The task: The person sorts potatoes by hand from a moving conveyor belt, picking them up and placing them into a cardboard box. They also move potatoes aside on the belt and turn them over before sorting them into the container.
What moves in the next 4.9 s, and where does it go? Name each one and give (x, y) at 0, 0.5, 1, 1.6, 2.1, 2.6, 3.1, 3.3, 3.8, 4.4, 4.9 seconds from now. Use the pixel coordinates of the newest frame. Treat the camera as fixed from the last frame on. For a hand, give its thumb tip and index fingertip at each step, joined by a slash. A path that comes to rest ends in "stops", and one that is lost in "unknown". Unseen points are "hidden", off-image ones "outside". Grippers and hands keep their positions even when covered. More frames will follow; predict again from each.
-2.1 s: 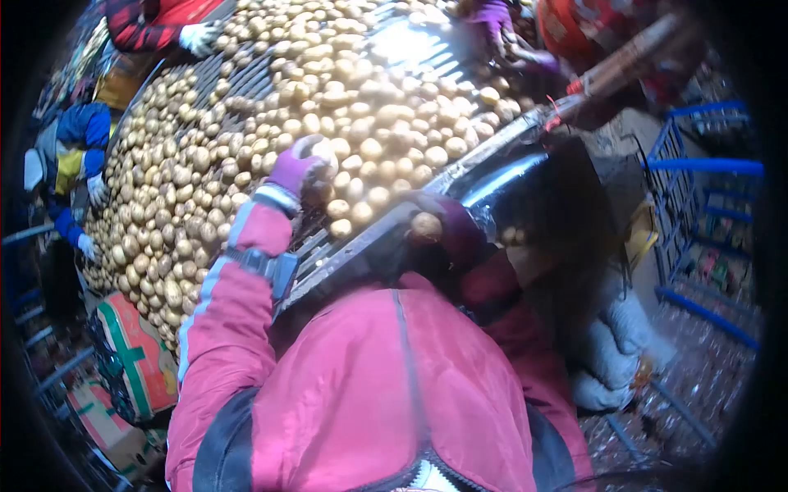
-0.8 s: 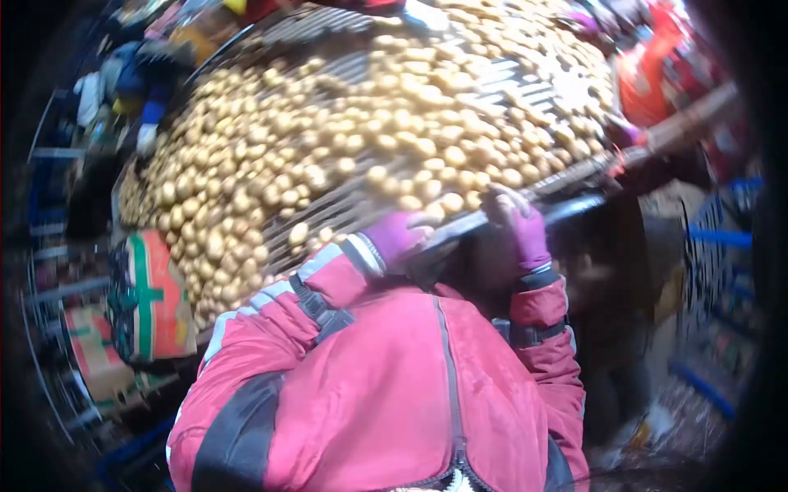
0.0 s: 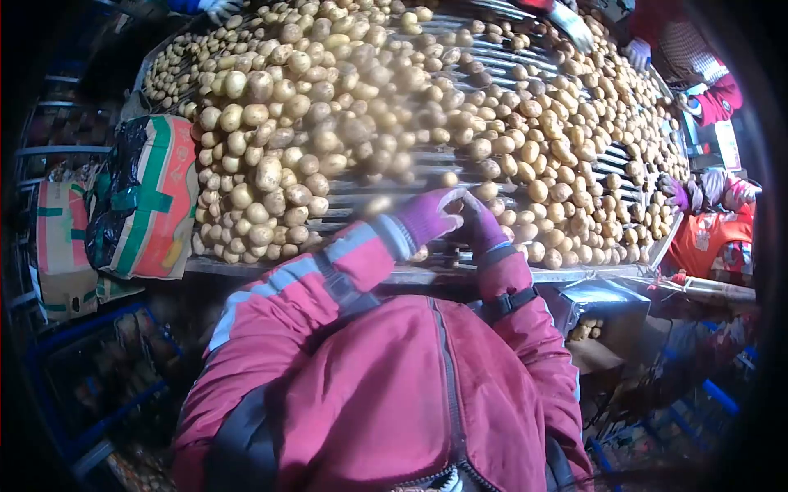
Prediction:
round tan potato: hidden hidden hidden hidden hidden (457, 236) (476, 257) (477, 259) (484, 255) (546, 256) (589, 316)
oval yellow potato: hidden hidden hidden hidden hidden hidden hidden hidden hidden (518, 243) (563, 286)
left hand: (460, 218)/(469, 198) (377, 139)/(371, 123) (420, 151)/(421, 138) (432, 90)/(423, 69) (409, 150)/(408, 135) (435, 198)/(440, 182) (283, 179)/(273, 163) (350, 184)/(341, 168) (290, 171)/(267, 149) (506, 243)/(513, 230) (576, 274)/(563, 284)
right hand: (445, 211)/(440, 196) (458, 181)/(453, 172) (457, 202)/(456, 177) (495, 217)/(480, 205) (430, 181)/(431, 163) (444, 210)/(429, 204) (463, 255)/(457, 231) (466, 258)/(460, 237) (474, 246)/(469, 230) (568, 230)/(545, 218) (587, 322)/(579, 304)

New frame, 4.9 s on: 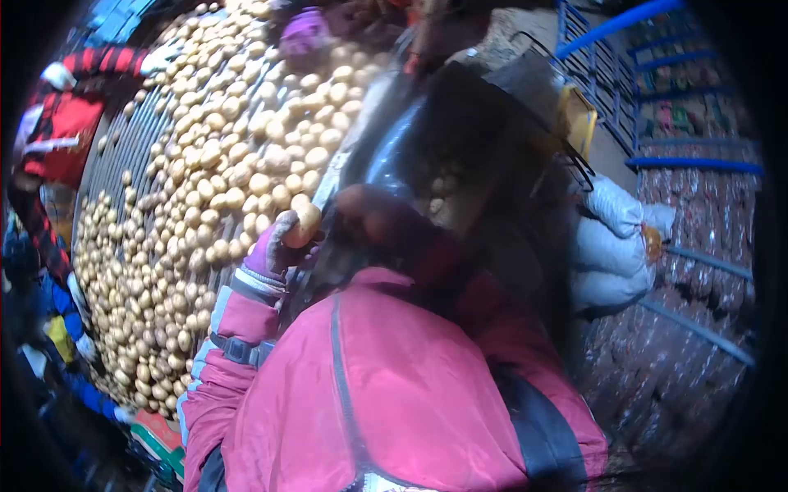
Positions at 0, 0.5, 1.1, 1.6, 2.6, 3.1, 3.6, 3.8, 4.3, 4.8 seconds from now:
oval yellow potato: (303, 225) (548, 202) hidden hidden hidden hidden hidden hidden hidden hidden
small tan potato: hidden hidden hidden hidden hidden (205, 317) (224, 322) (224, 333) (260, 311) (306, 283)
left hand: (288, 210)/(310, 217) (527, 236)/(542, 220) (395, 216)/(402, 215) (220, 355)/(230, 349) (215, 307)/(203, 293) (214, 325)/(197, 306) (193, 348)/(177, 343) (194, 335)/(177, 331) (226, 334)/(226, 327) (207, 318)/(194, 315)
right hand: (351, 212)/(336, 208) (557, 225)/(552, 213) (474, 223)/(479, 202) (220, 289)/(217, 287) (217, 296)/(217, 292) (211, 289)/(217, 292) (206, 317)/(206, 315) (203, 326)/(203, 325) (220, 335)/(211, 329) (285, 287)/(273, 269)

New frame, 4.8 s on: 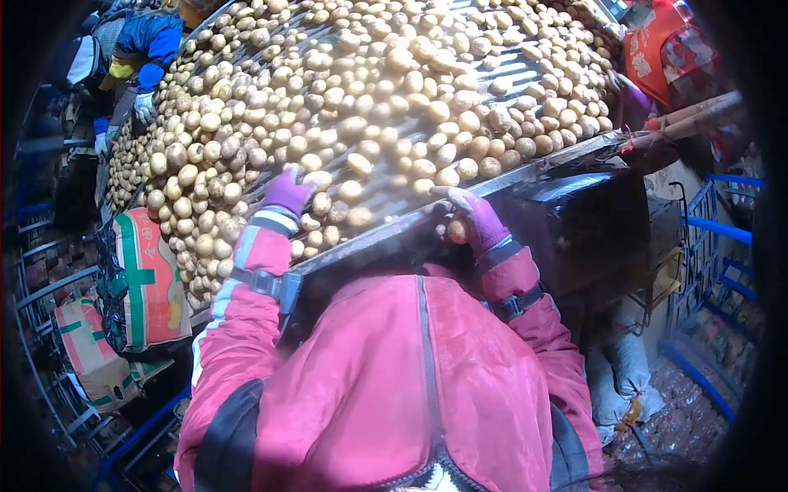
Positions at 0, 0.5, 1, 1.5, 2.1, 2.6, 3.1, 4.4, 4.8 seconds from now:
small tan potato: (458, 230) (478, 231) (595, 231) hidden hidden hidden hidden hidden hidden
pale yellow potato: (316, 181) (420, 175) hidden hidden hidden hidden hidden hidden hidden
small round potato: hidden hidden hidden hidden hidden hidden (263, 252) (564, 256) hidden
pale yellow potato: hidden hidden hidden hidden hidden hidden (256, 245) (566, 225) hidden
left hand: (315, 181)/(299, 168) (430, 191)/(417, 161) (481, 235)/(487, 229) (234, 246)/(230, 235) (292, 222)/(273, 205) (244, 251)/(214, 246) (265, 248)/(252, 232) (419, 237)/(426, 219) (365, 240)/(370, 231)
right hand: (441, 218)/(435, 195) (464, 222)/(459, 193) (608, 237)/(603, 229) (410, 191)/(396, 189) (318, 203)/(311, 191) (303, 219)/(299, 218) (256, 252)/(252, 247) (582, 228)/(569, 214) (468, 178)/(466, 164)

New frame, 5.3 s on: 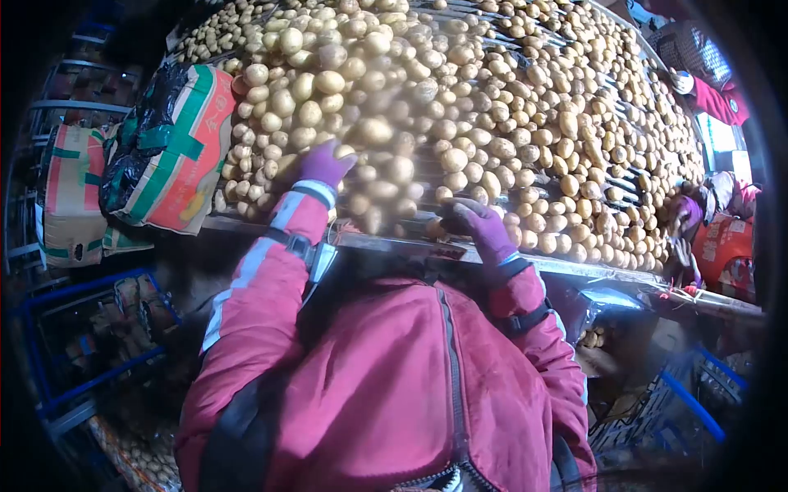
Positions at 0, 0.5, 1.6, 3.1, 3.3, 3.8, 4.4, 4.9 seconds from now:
round yellow potato: hidden (365, 166) (590, 396) hidden hidden hidden hidden hidden
large oblong golden potato: hidden hidden hidden hidden (313, 166) (459, 219) (457, 233) (483, 244)
left hand: (353, 157)/(338, 139) (368, 168)/(364, 151) (564, 274)/(567, 262) (301, 176)/(289, 156) (321, 169)/(320, 159) (294, 108)/(279, 92) (336, 130)/(321, 111) (393, 158)/(391, 141)
right hand: (457, 210)/(449, 201) (391, 172)/(392, 161) (614, 393)/(614, 379) (454, 218)/(443, 210) (439, 218)/(427, 203) (457, 206)/(445, 200) (440, 227)/(438, 210) (481, 229)/(473, 223)

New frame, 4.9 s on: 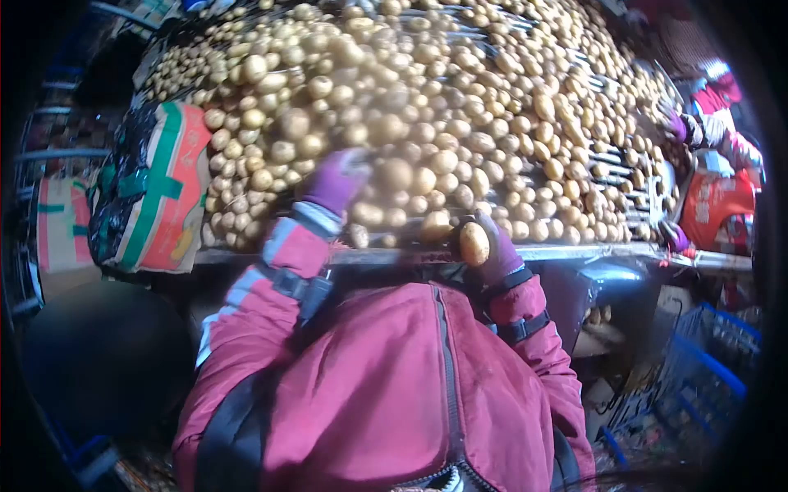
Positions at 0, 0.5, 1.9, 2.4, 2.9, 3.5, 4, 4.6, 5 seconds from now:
large oblong golden potato: (474, 244) (502, 250) hidden hidden hidden hidden hidden hidden hidden
blemished brown potato: hidden hidden hidden (456, 168) (508, 177) (497, 256) (544, 284) hidden hidden
pale yellow potato: hidden hidden hidden hidden hidden (483, 227) (550, 250) hidden hidden
small yellow potato: hidden hidden hidden hidden hidden hidden (439, 185) (597, 317) hidden
left hand: (371, 170)/(368, 153) (443, 185)/(442, 149) (541, 265)/(543, 257) (351, 205)/(356, 194) (406, 164)/(409, 154) (470, 225)/(472, 200) (441, 197)/(446, 165) (594, 325)/(620, 297) (581, 294)/(586, 274)
right hand: (470, 229)/(460, 224) (507, 220)/(485, 217) (626, 294)/(622, 279) (468, 182)/(467, 163) (505, 185)/(501, 166) (498, 225)/(479, 220) (557, 260)/(551, 243) (614, 312)/(614, 296) (636, 373)/(637, 365)

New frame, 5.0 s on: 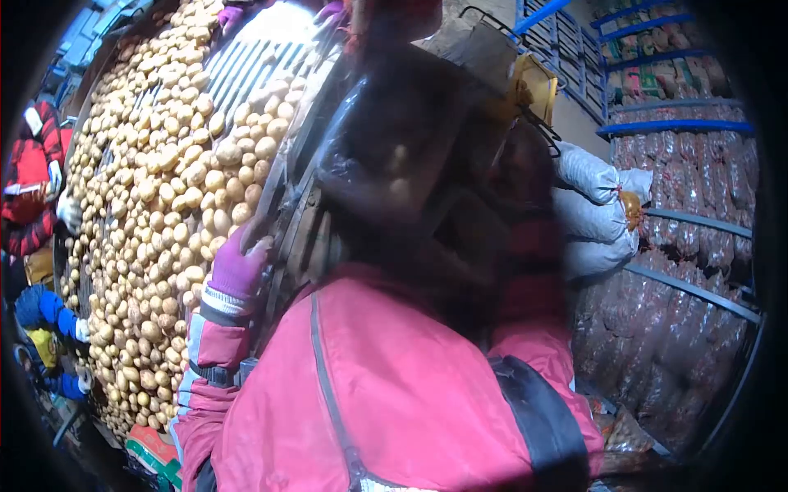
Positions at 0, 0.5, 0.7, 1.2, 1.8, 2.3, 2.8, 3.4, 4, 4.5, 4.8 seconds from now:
oval brown potato: hidden hidden hidden (163, 326) (184, 343) (197, 331) (204, 334) (226, 316) (398, 259) (533, 216) hidden
pale round potato: hidden hidden hidden hidden hidden hidden hidden (173, 328) (381, 220) hidden hidden
left hand: (269, 243)/(262, 219) (182, 352)/(179, 346) (156, 362)/(151, 358) (171, 331)/(161, 318) (150, 335)/(135, 328) (133, 364)/(120, 365) (145, 355)/(133, 352) (168, 328)/(168, 316) (286, 239)/(294, 225) (317, 235)/(321, 222) (286, 273)/(288, 257)
right hand: (476, 132)/(469, 123) (200, 286)/(196, 282) (193, 312)/(192, 307) (158, 329)/(160, 317) (165, 335)/(175, 338) (184, 329)/(180, 322) (196, 330)/(182, 328) (210, 317)/(193, 306) (384, 229)/(376, 210) (516, 213)/(515, 203) (394, 169)/(385, 157)

